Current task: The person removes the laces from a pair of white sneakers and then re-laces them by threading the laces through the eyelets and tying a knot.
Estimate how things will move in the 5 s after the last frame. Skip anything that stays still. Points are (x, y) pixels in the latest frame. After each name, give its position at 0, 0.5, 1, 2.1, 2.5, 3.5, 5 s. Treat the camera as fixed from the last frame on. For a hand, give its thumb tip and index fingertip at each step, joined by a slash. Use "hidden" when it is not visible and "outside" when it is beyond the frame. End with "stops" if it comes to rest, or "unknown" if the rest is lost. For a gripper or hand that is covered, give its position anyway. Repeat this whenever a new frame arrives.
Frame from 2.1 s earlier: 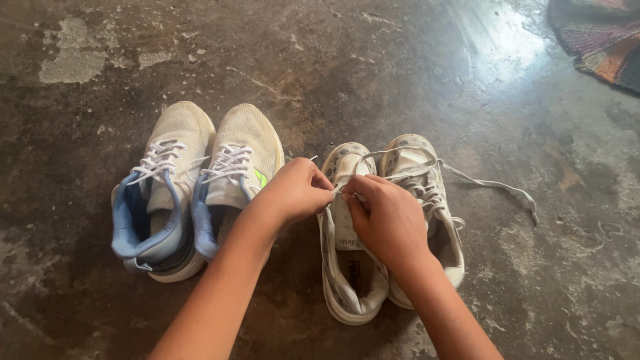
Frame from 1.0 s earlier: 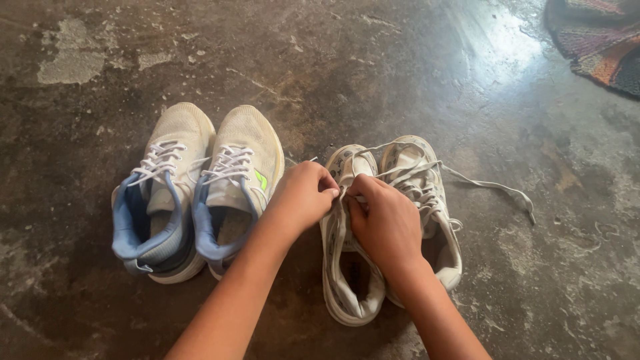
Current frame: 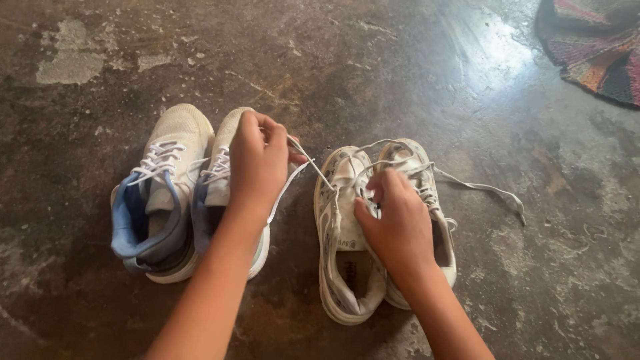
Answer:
white and grey patterned sneaker: (348, 236) (344, 235) (342, 235) (336, 217) (336, 217) (349, 234) (348, 232)
off-white shoelace: (325, 180) (346, 180) (320, 168) (358, 176) (315, 181) (320, 177) (311, 170)
left hand: (281, 125)/(280, 128) (335, 186)/(328, 185) (295, 122)/(294, 117) (430, 238)/(408, 236) (411, 186)/(389, 201) (264, 104)/(268, 123) (227, 102)/(229, 115)
right hand: (359, 202)/(374, 191) (346, 241)/(363, 220) (348, 246)/(363, 222) (482, 227)/(474, 204) (464, 236)/(484, 189) (378, 225)/(385, 206) (383, 224)/(387, 204)

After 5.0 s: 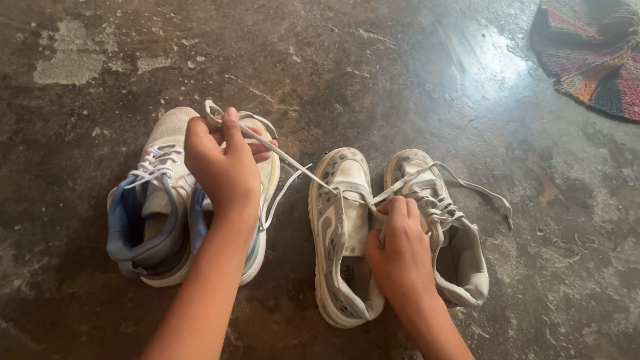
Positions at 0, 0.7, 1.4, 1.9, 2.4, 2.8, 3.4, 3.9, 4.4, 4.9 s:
off-white shoelace: (310, 175) (292, 164) (358, 147) (371, 199) (363, 212) (358, 195) (374, 201) (380, 202) (376, 201) (381, 203)
left hand: (229, 107)/(230, 120) (178, 90)/(184, 100) (349, 159)/(370, 159) (341, 221)/(364, 230) (335, 206)/(351, 212) (340, 147)/(345, 161) (373, 190)/(366, 194) (377, 201)/(372, 196) (361, 205)/(358, 203) (377, 208)/(368, 208)
right hand: (380, 231)/(385, 211) (384, 235)/(389, 191) (411, 189)/(415, 160) (388, 200)/(381, 198) (370, 226)/(356, 199) (384, 210)/(375, 193) (382, 214)/(380, 198) (392, 208)/(387, 198) (375, 218)/(383, 206) (395, 211)/(388, 206)

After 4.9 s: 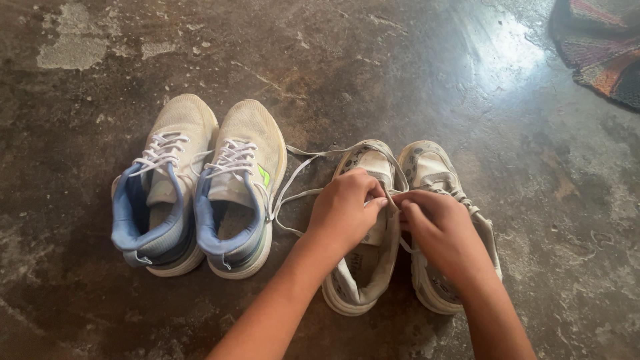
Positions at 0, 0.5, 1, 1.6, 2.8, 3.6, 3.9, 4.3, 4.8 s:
off-white shoelace: (390, 196) (395, 199) (402, 196) (425, 190) (437, 192) (395, 198) (384, 194) (391, 147) (404, 150)
left hand: (386, 201)/(377, 201) (364, 204)/(358, 188) (361, 204)/(349, 186) (356, 199)/(337, 176) (357, 195)/(335, 176) (356, 192)/(336, 191) (355, 189)/(336, 191) (367, 170)/(342, 137) (363, 142)/(363, 147)
right hand: (405, 204)/(397, 199) (426, 193)/(422, 196) (472, 182)/(476, 164) (504, 175)/(498, 172) (541, 184)/(542, 184) (428, 184)/(420, 162) (399, 202)/(394, 179) (413, 187)/(408, 164) (471, 165)/(468, 156)

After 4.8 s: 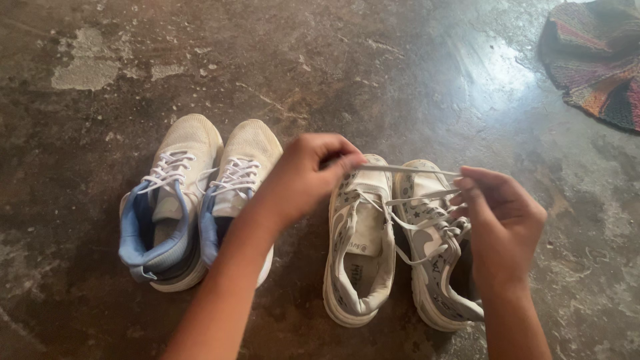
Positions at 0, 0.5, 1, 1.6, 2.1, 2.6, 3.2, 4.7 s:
off-white shoelace: (400, 169) (386, 196) (375, 198) (362, 203) (363, 204) (367, 197) (336, 182) (351, 196)
left hand: (361, 162)/(361, 166) (378, 200)/(381, 192) (363, 187)/(363, 181) (349, 207)/(346, 206) (352, 211)/(350, 205) (360, 199)/(351, 200) (292, 141)/(293, 145) (325, 178)/(328, 175)
right hand: (464, 183)/(462, 175) (384, 205)/(383, 177) (382, 209)/(379, 199) (362, 218)/(366, 209) (364, 212)/(367, 204) (368, 213)/(369, 203) (372, 219)/(382, 219) (391, 220)/(402, 223)

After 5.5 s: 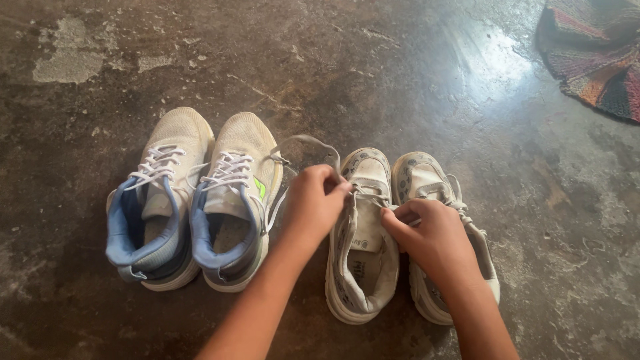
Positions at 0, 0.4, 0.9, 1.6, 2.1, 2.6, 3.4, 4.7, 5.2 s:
off-white shoelace: (348, 187) (346, 189) (333, 184) (385, 190) (401, 182) (392, 211) (395, 213) (406, 213) (394, 213)
left hand: (349, 182)/(341, 188) (336, 173)/(333, 182) (278, 102)/(301, 102) (373, 196)/(377, 198) (395, 195)/(399, 188) (386, 218)/(381, 214) (391, 218)/(382, 214) (358, 217)/(347, 198) (353, 225)/(333, 196)
right hand: (382, 215)/(396, 219) (390, 218)/(397, 213) (391, 213)/(405, 189) (401, 199)/(396, 179) (411, 188)/(410, 184) (399, 219)/(398, 225) (405, 219)/(398, 220) (464, 209)/(467, 189) (412, 220)/(408, 213)

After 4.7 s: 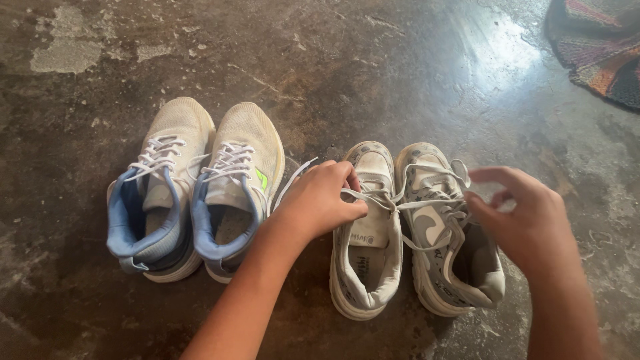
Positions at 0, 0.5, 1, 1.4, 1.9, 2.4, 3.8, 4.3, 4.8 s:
off-white shoelace: (410, 205) (398, 204) (403, 208) (391, 206) (402, 204) (386, 199) (386, 190) (384, 197) (386, 171)
left hand: (362, 209)/(350, 190) (356, 216)/(336, 188) (357, 215)/(339, 196) (351, 215)/(339, 209) (350, 210)/(336, 209) (345, 201)/(338, 186) (375, 196)/(376, 189) (387, 149)/(360, 155) (395, 147)/(376, 161)
right hand: (470, 201)/(473, 180) (417, 212)/(412, 205) (429, 205)/(425, 185) (404, 211)/(398, 204) (433, 214)/(433, 206) (399, 212)/(396, 207) (409, 212)/(389, 194) (401, 216)/(405, 205) (415, 195)/(419, 161)

